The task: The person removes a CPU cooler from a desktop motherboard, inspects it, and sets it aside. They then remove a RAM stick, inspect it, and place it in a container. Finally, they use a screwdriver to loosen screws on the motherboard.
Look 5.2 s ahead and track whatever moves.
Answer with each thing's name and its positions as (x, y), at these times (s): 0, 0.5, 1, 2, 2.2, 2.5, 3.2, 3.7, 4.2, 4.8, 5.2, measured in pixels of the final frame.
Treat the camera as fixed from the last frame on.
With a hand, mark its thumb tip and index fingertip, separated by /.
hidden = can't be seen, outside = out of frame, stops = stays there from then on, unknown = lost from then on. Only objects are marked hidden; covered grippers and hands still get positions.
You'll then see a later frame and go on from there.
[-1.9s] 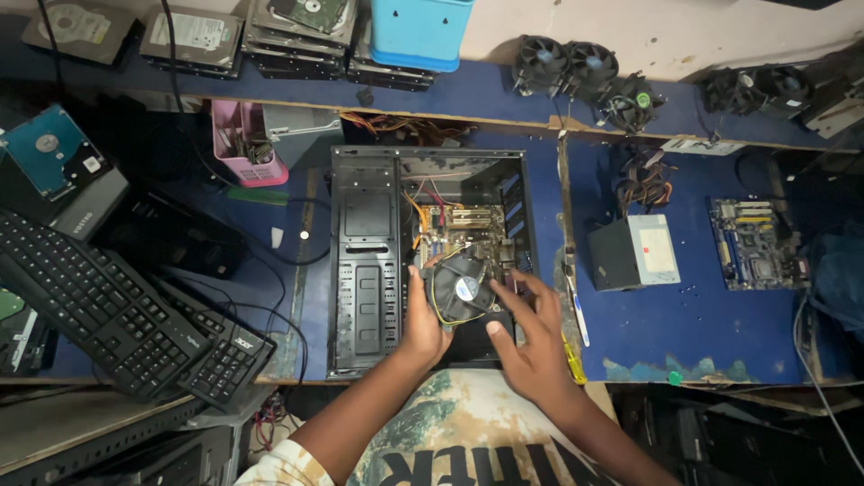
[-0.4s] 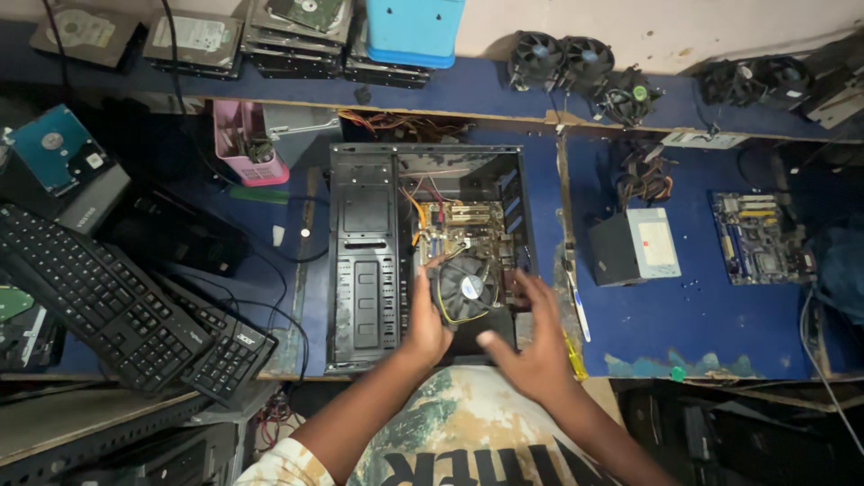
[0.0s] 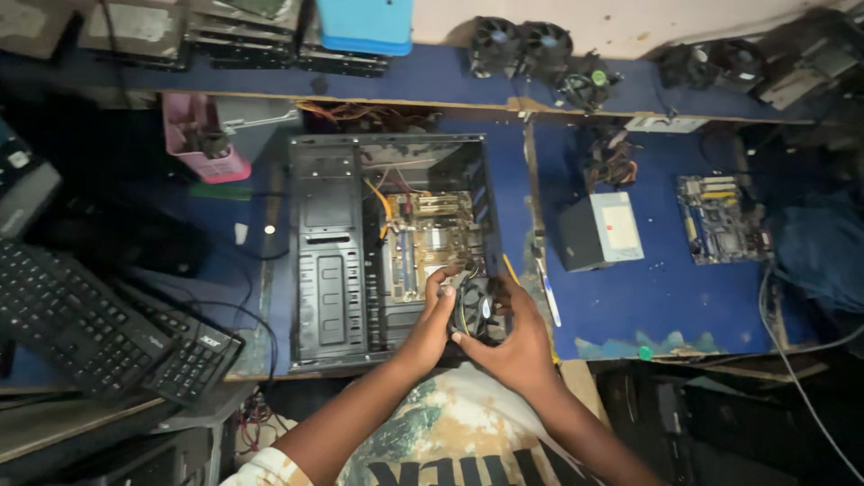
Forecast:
black CPU cooler fan: (478, 306) (556, 266) (525, 220) stops
green RAM stick: hidden hidden hidden (413, 265) (413, 265) (413, 265) (413, 265) (413, 265) (413, 265) (416, 264) (429, 258)
left hand: (446, 287)/(458, 269) (447, 289)/(453, 277) (413, 297)/(408, 286) (426, 323)/(414, 323) (423, 338)/(410, 333) (420, 332)/(408, 319) (420, 325)/(410, 300) (417, 333)/(410, 293) (417, 333)/(413, 296) (417, 336)/(410, 332) (418, 334)/(413, 331)
right hand: (460, 338)/(502, 270) (550, 278)/(574, 253) (515, 237)/(545, 211) (431, 225)/(433, 223) (418, 224)/(427, 215) (410, 231)/(427, 217) (409, 226)/(422, 217) (410, 224)/(420, 216) (409, 222)/(423, 214) (409, 246)/(426, 247) (421, 243)/(432, 245)

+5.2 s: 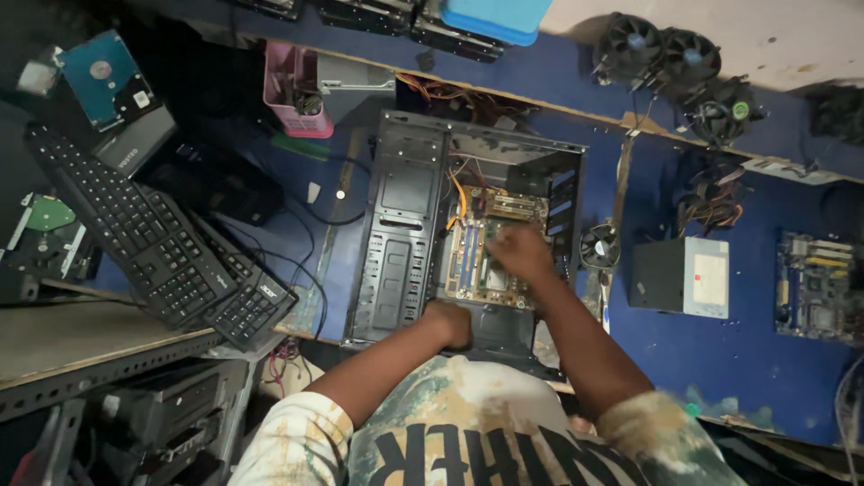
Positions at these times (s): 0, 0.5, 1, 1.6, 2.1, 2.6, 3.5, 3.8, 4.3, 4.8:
green RAM stick: (489, 259) (518, 294) (498, 283) (518, 313) (543, 325) (542, 338) (517, 277) (510, 269) (517, 276) (512, 260)
left hand: (462, 335)/(456, 329) (484, 279)/(500, 295) (495, 304)/(491, 297) (513, 330)/(512, 313) (553, 345)/(549, 334) (562, 364)/(560, 351) (509, 316)/(506, 301) (503, 306)/(502, 293) (510, 312)/(510, 299) (506, 299)/(508, 286)
right hand: (489, 246)/(499, 251) (536, 288)/(534, 292) (525, 315)/(520, 308) (570, 332)/(569, 326) (595, 354)/(596, 350) (612, 350)/(614, 349) (552, 274)/(544, 277) (527, 280)/(521, 281) (555, 267)/(549, 267) (525, 276)/(518, 277)

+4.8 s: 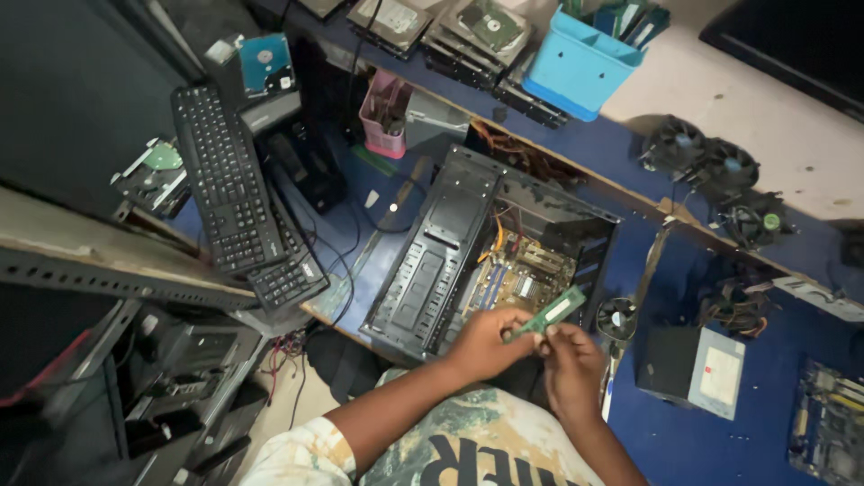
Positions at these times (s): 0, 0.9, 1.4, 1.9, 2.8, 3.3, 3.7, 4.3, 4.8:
green RAM stick: (544, 316) (559, 356) (555, 345) (556, 342) (558, 347) (554, 344) (557, 343) (569, 355) (583, 378)
pink plastic organizer container: (386, 115) (378, 129) (379, 137) (387, 136) (397, 170) (387, 198) (377, 183) (390, 190) (390, 190)
left hand: (536, 342)/(540, 332) (379, 94)/(372, 104) (378, 129)/(373, 146) (370, 156)/(373, 152) (365, 198)/(362, 179) (366, 220)/(366, 211) (365, 207)/(364, 205) (499, 335)/(502, 315) (585, 393)/(590, 383)
right hand: (555, 331)/(548, 331) (569, 363)/(567, 361) (565, 353)/(567, 351) (564, 348)/(567, 346) (567, 353)/(568, 352) (564, 349)/(566, 349) (563, 352)/(565, 353) (584, 371)/(577, 370) (577, 397)/(565, 390)

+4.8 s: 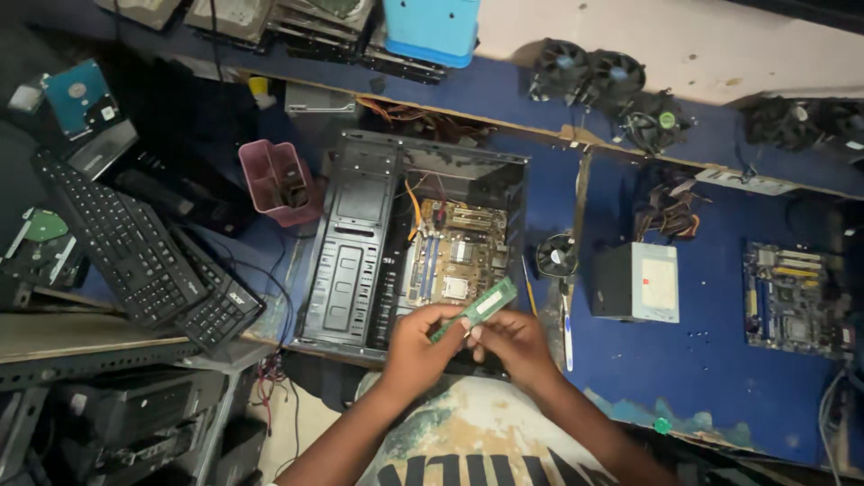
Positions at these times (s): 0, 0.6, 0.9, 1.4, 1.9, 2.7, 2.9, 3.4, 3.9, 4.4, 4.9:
green RAM stick: (474, 311) (488, 308) (489, 320) (499, 323) (490, 304) (495, 288) (522, 313) (543, 339) (591, 325) (564, 296) (548, 278)
left hand: (467, 324)/(473, 313) (481, 323)/(486, 312) (481, 333)/(482, 322) (491, 341)/(492, 335) (486, 326)/(483, 316) (485, 312)/(484, 298) (499, 334)/(504, 314) (527, 360)/(534, 330) (528, 363)/(514, 298) (511, 321)/(490, 255) (502, 303)/(479, 238)
right hand: (479, 330)/(468, 326) (501, 318)/(494, 320) (527, 308)/(521, 310) (532, 300)/(525, 307) (499, 319)/(495, 324) (491, 353)/(488, 359) (506, 346)/(506, 344) (573, 339)/(598, 281) (629, 336)/(694, 280) (587, 314)/(653, 258) (562, 301)/(625, 244)

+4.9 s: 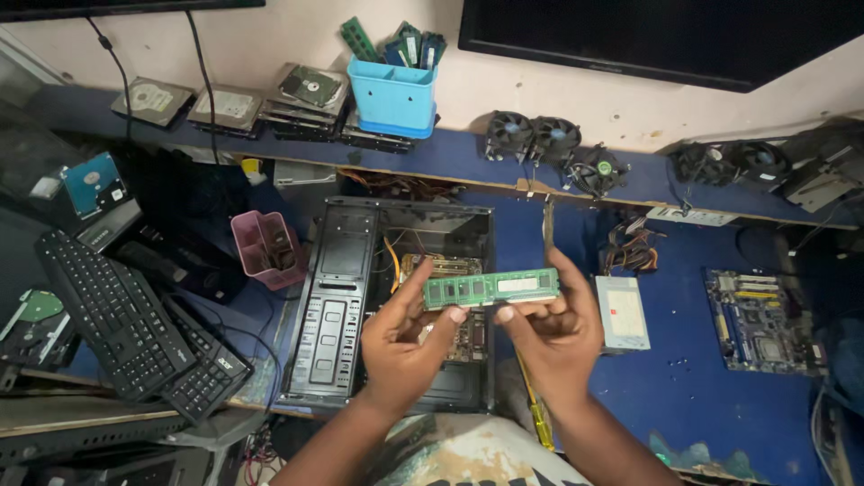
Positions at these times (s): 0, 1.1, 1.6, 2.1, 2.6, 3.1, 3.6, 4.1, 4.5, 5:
green RAM stick: (491, 289) (489, 300) (473, 309) (471, 320) (453, 322) (435, 320) (406, 301) (398, 299) stops
left hand: (455, 315)/(429, 261) (456, 321)/(434, 275) (438, 332)/(420, 294) (435, 350)/(425, 329) (420, 360)/(415, 344) (400, 353)/(390, 333) (376, 325)/(362, 289) (371, 320)/(358, 288) (372, 325)/(359, 300) (372, 319)/(363, 285)
right hand: (507, 308)/(550, 252) (513, 311)/(535, 268) (518, 317)/(548, 299) (495, 315)/(506, 305) (473, 313)/(480, 307) (464, 310)/(469, 312) (478, 317)/(474, 316) (424, 309)/(433, 295) (412, 304)/(413, 294) (421, 314)/(426, 309)

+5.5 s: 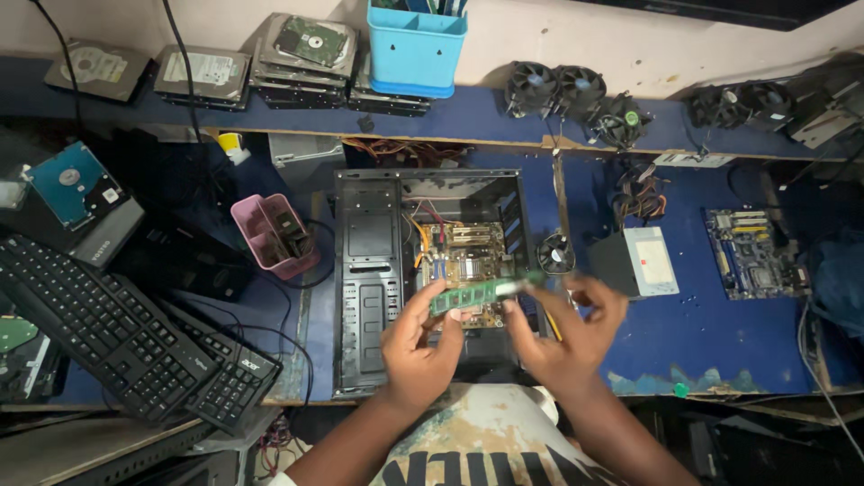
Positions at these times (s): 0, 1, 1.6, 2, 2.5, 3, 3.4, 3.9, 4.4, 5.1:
green RAM stick: (486, 293) (485, 300) (482, 290) (488, 296) (488, 304) (485, 306) (482, 296) (489, 299) (491, 299) (502, 301)
left hand: (455, 315)/(440, 280) (466, 322)/(453, 289) (451, 312)/(434, 277) (455, 318)/(439, 281) (463, 324)/(451, 291) (463, 324)/(453, 292) (450, 317)/(436, 280) (455, 317)/(440, 278) (473, 318)/(454, 283) (463, 317)/(453, 272)
right hand: (512, 305)/(534, 291) (512, 299)/(524, 296) (515, 328)/(527, 322) (523, 317)/(557, 270) (512, 307)/(522, 299) (512, 308)/(523, 307) (523, 325)/(529, 328) (526, 325)/(549, 279) (495, 311)/(528, 269) (549, 305)/(542, 270)

